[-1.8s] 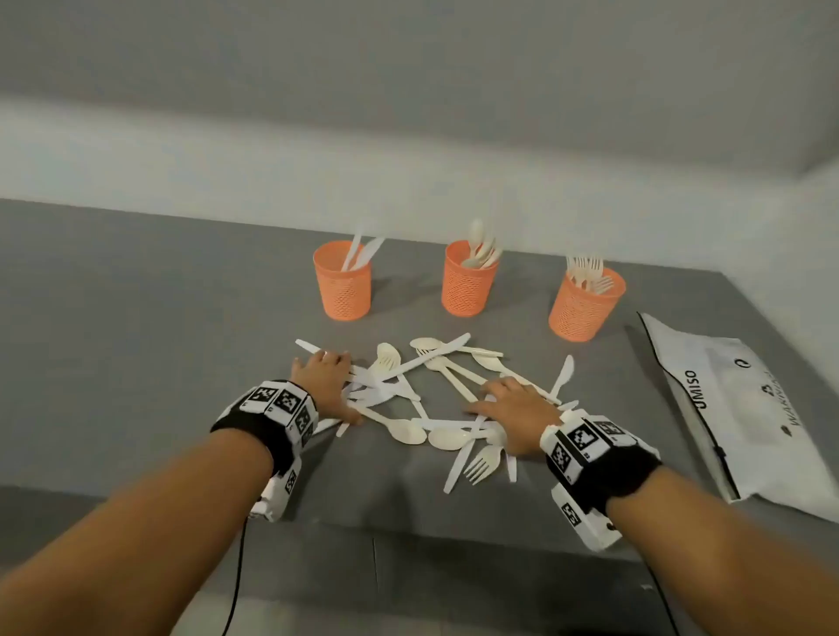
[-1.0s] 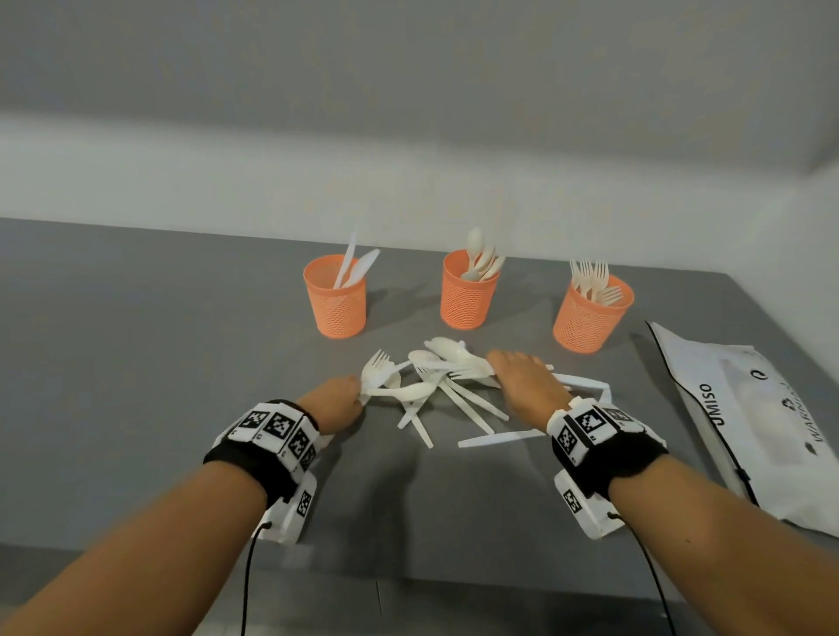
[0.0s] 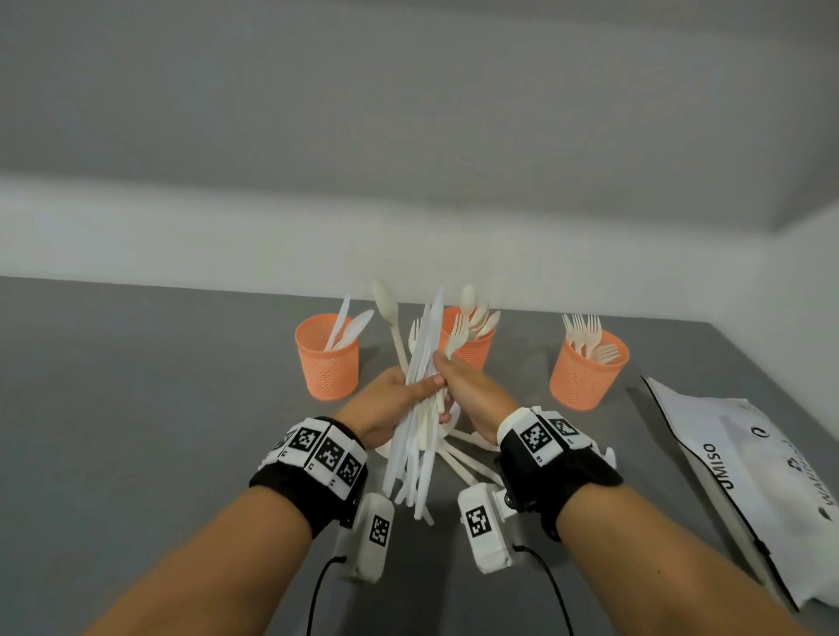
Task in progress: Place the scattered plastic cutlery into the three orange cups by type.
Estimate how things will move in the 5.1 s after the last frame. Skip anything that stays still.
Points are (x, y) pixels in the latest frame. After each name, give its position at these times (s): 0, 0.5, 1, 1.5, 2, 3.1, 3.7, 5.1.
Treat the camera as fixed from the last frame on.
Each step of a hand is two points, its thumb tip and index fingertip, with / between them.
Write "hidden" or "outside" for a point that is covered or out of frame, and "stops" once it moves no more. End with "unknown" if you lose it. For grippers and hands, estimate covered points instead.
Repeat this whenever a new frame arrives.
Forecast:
bunch of mixed plastic cutlery: (419, 397) (440, 386) (436, 384) (397, 376) (348, 349) (288, 348) (297, 355) (265, 359)
bunch of white plastic knives: hidden hidden hidden (417, 358) (400, 347) hidden (333, 286) (379, 318)
left hand: (446, 376)/(457, 384) (463, 374)/(475, 375) (470, 387)/(472, 369) (408, 332)/(432, 329) (366, 327)/(378, 333) (320, 334)/(317, 352) (310, 330)/(319, 358) (306, 359)/(271, 379)
right hand: (431, 346)/(420, 353) (447, 341)/(450, 334) (428, 346)/(433, 349) (414, 321)/(397, 317) (407, 308)/(392, 311) (282, 272)/(299, 278) (338, 265)/(334, 270) (362, 273)/(347, 274)

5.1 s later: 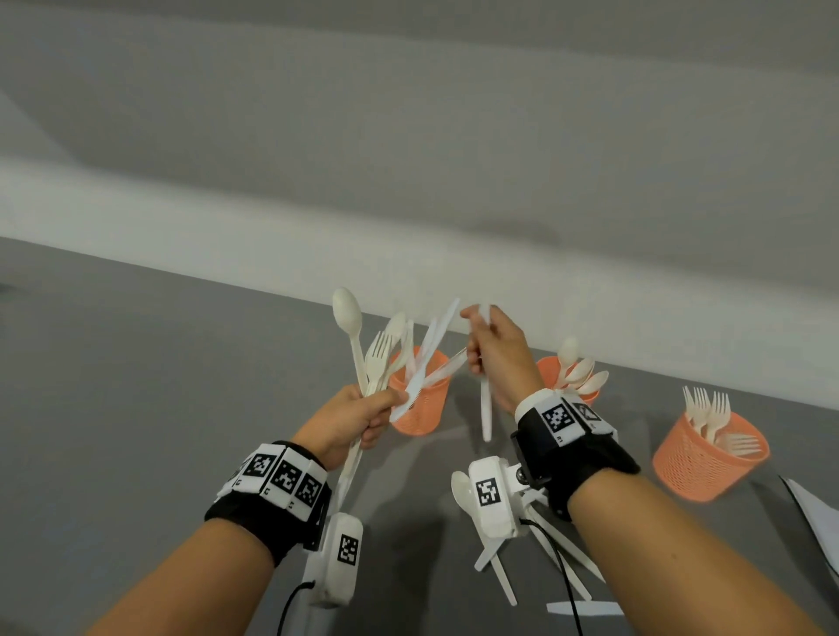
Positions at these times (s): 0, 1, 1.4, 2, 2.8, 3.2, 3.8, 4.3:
bunch of mixed plastic cutlery: (367, 393) (346, 365) (358, 374) (380, 366) (338, 385) (392, 406) (506, 406) (602, 421)
bunch of white plastic knives: (485, 367) (451, 310) (418, 357) hidden hidden hidden hidden hidden
white plastic knife: hidden hidden hidden hidden (451, 371) (442, 346) hidden hidden
left hand: (404, 398)/(373, 417) (369, 332)/(362, 364) (371, 334)/(371, 357) (383, 335)/(398, 345) (355, 374)/(367, 378) (414, 405)/(428, 414) (526, 427)/(542, 433) (603, 399)/(635, 433)
right hand: (472, 318)/(458, 317) (444, 304)/(441, 295) (446, 329)/(444, 333) (407, 416)/(399, 375) (446, 366)/(435, 362) (448, 334)/(453, 312) (497, 394)/(512, 395) (609, 406)/(602, 407)

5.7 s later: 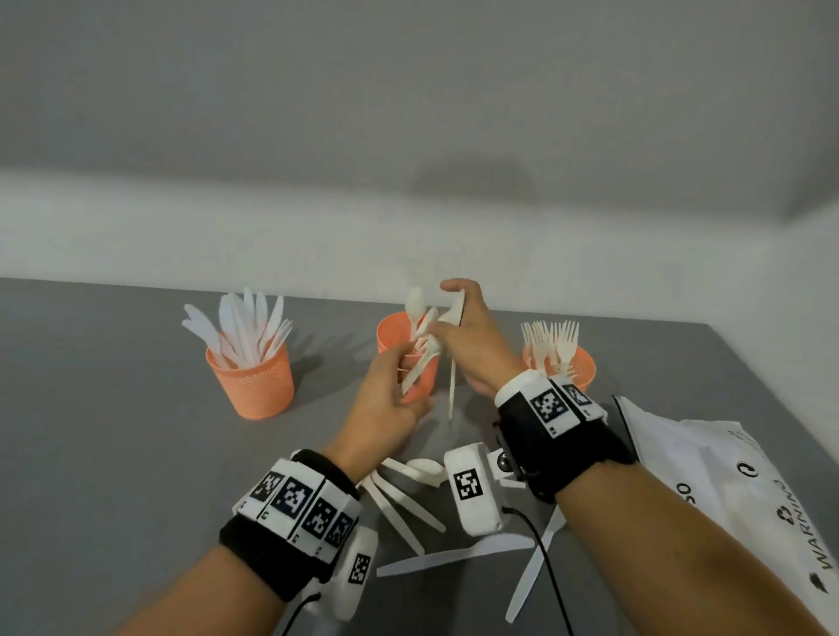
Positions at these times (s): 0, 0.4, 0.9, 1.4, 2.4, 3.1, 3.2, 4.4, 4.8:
handful of plastic spoons, forks and knives: (404, 496) (404, 496) (404, 496) (404, 496) (351, 459) (353, 478) (346, 475) (267, 485) (202, 471)
cream plastic spoon: (455, 344) (416, 344) (377, 344) (347, 344) stops
white plastic knife: (456, 555) (456, 555) (456, 555) (456, 555) (456, 555) (456, 555) (456, 555) (346, 472) hidden
white plastic knife: (534, 566) (534, 566) (534, 566) (534, 566) (534, 566) (534, 566) (534, 566) (271, 522) hidden

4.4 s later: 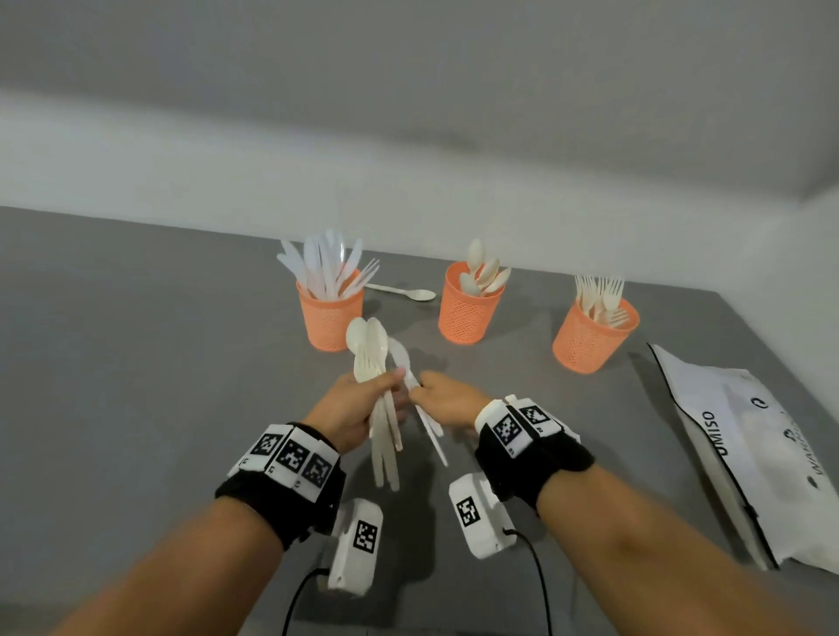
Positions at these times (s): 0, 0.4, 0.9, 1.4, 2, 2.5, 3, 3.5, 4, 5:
handful of plastic spoons, forks and knives: (378, 393) (322, 387) (281, 379) (296, 382) (395, 380) (426, 366) (398, 358) (370, 355) (330, 350) (430, 334)
pair of white plastic knives: hidden hidden hidden hidden hidden hidden hidden (433, 330) (359, 265) hidden
left hand: (406, 374)/(405, 379) (346, 365)/(337, 352) (314, 350)/(296, 327) (324, 353)/(324, 338) (421, 337)/(427, 341) (437, 307)/(469, 326) (429, 329)/(447, 329) (408, 324)/(407, 330) (350, 332)/(358, 322) (444, 327)/(461, 304)
right hand: (412, 392)/(410, 398) (385, 327)/(389, 331) (395, 308)/(395, 293) (401, 305)/(402, 289) (411, 356)/(396, 348) (454, 353)/(425, 352) (444, 341)/(432, 330) (422, 330)/(429, 342) (361, 269)/(364, 268) (436, 306)/(422, 306)

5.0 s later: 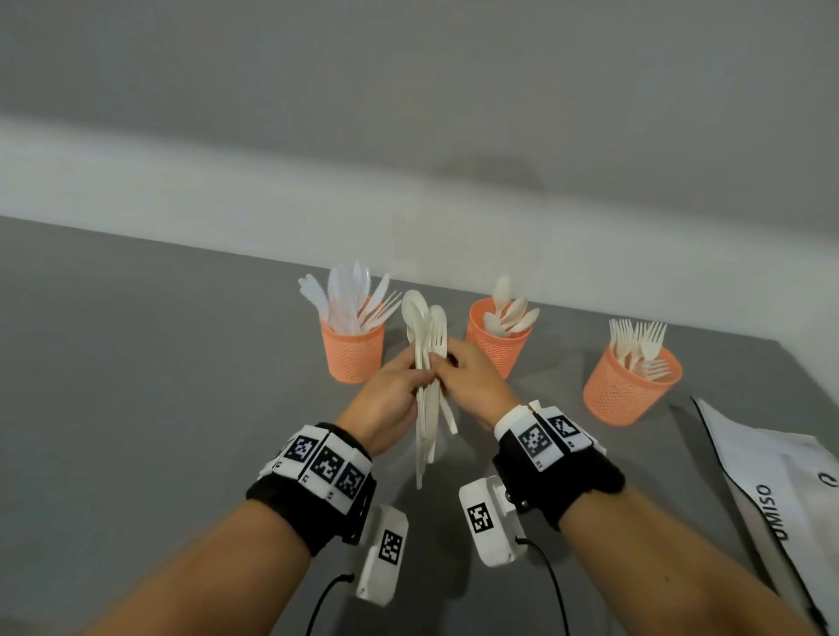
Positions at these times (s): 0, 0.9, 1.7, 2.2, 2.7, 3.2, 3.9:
handful of plastic spoons, forks and knives: (429, 374) (502, 377) (533, 351) (538, 358) (519, 353) (418, 352) (317, 369)
bunch of cream plastic forks: hidden hidden (576, 366) (679, 311) hidden hidden hidden
left hand: (435, 373)/(455, 349) (503, 357)/(509, 357) (543, 340)/(539, 325) (550, 344)/(545, 328) (525, 331)/(531, 333) (423, 333)/(436, 343) (318, 337)/(345, 347)
right hand: (428, 350)/(416, 348) (519, 348)/(504, 342) (571, 330)/(552, 321) (666, 294)/(673, 277) (546, 323)/(540, 326) (424, 343)/(420, 334) (325, 359)/(319, 365)

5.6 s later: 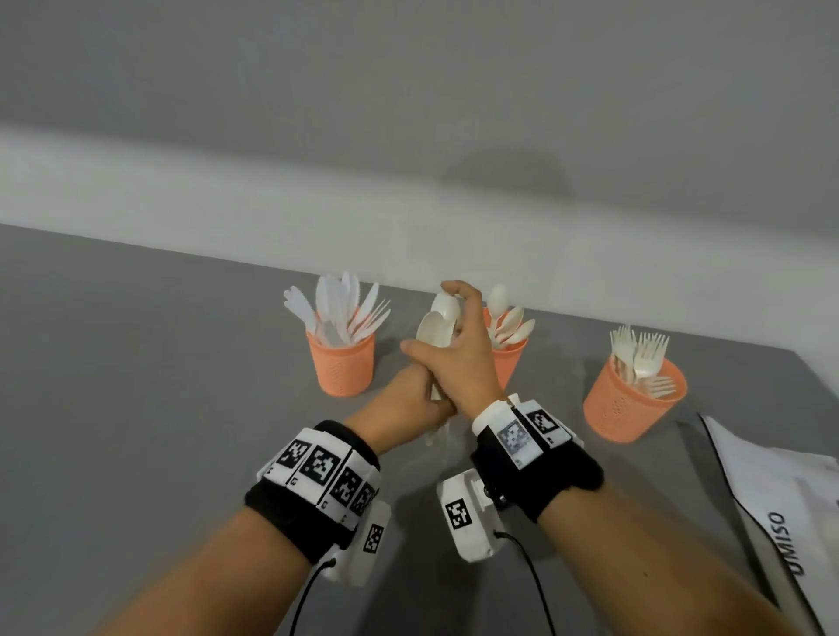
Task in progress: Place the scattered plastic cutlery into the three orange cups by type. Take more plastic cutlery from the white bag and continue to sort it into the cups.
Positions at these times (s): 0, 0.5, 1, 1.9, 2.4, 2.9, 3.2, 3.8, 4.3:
white zip bag: (784, 511) (784, 511) (784, 511) hidden hidden hidden (426, 509) (468, 509) (484, 498)

